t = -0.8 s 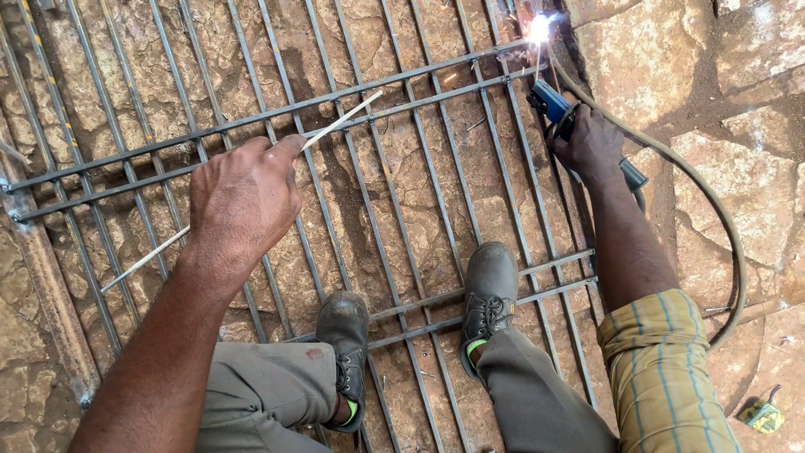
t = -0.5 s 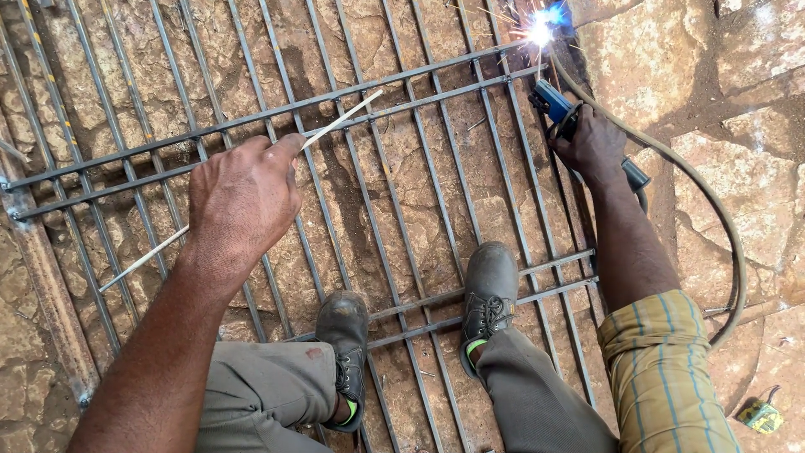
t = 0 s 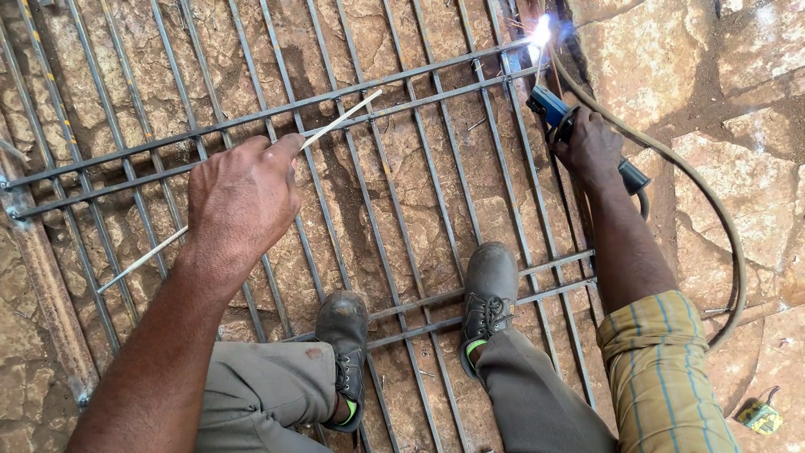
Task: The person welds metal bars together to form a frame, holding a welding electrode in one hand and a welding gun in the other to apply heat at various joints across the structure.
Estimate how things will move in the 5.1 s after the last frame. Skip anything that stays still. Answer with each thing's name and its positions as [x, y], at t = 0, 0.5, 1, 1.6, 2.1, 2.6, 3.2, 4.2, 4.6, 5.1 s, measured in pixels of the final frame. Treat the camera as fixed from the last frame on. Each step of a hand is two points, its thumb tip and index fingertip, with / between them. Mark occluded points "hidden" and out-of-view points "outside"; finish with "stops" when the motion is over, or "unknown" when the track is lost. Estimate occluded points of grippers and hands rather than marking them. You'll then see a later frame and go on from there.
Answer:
long pale welding electrode: [240, 191] [240, 191] [240, 192] [241, 191] [241, 192] [240, 191] [240, 191] [255, 174] [264, 154] [267, 155]
blue and black welding gun with cable: [585, 137] [582, 140] [582, 140] [581, 139] [580, 138] [579, 136] [578, 134] [578, 145] [590, 164] [593, 165]
left hand: [280, 176]/[288, 142] [281, 169]/[290, 142] [279, 174]/[289, 142] [283, 169]/[290, 143] [282, 172]/[290, 145] [282, 166]/[291, 143] [284, 168]/[289, 144] [283, 162]/[298, 138] [289, 143]/[298, 125] [294, 144]/[297, 124]
right hand: [558, 147]/[583, 118] [557, 149]/[576, 122] [555, 151]/[578, 122] [551, 146]/[577, 121] [551, 145]/[577, 117] [554, 144]/[578, 115] [552, 141]/[576, 108] [549, 150]/[573, 120] [563, 173]/[583, 151] [570, 172]/[588, 152]

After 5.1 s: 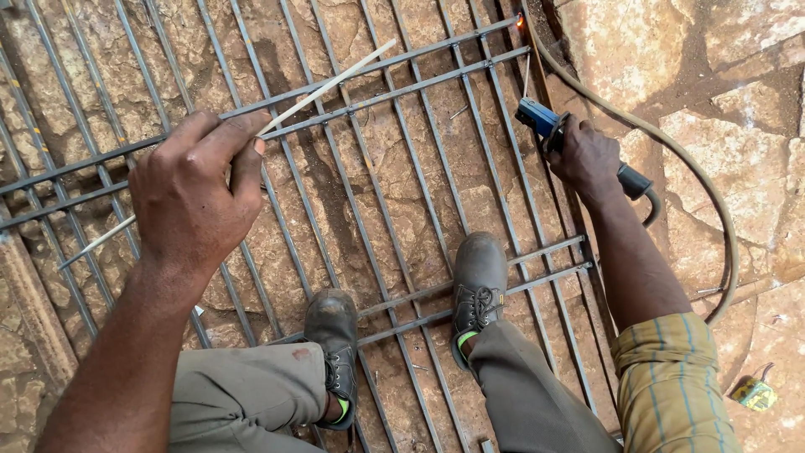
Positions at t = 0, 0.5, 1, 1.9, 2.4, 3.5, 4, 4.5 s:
long pale welding electrode: [226, 155] [230, 150] [236, 138] [236, 136] [237, 136] [234, 138] [236, 144] [234, 150]
right hand: [558, 155]/[575, 134] [558, 152]/[579, 131] [558, 152]/[578, 129] [552, 150]/[575, 122] [548, 147]/[577, 124] [546, 141]/[575, 109] [546, 138]/[574, 110] [550, 144]/[579, 104]

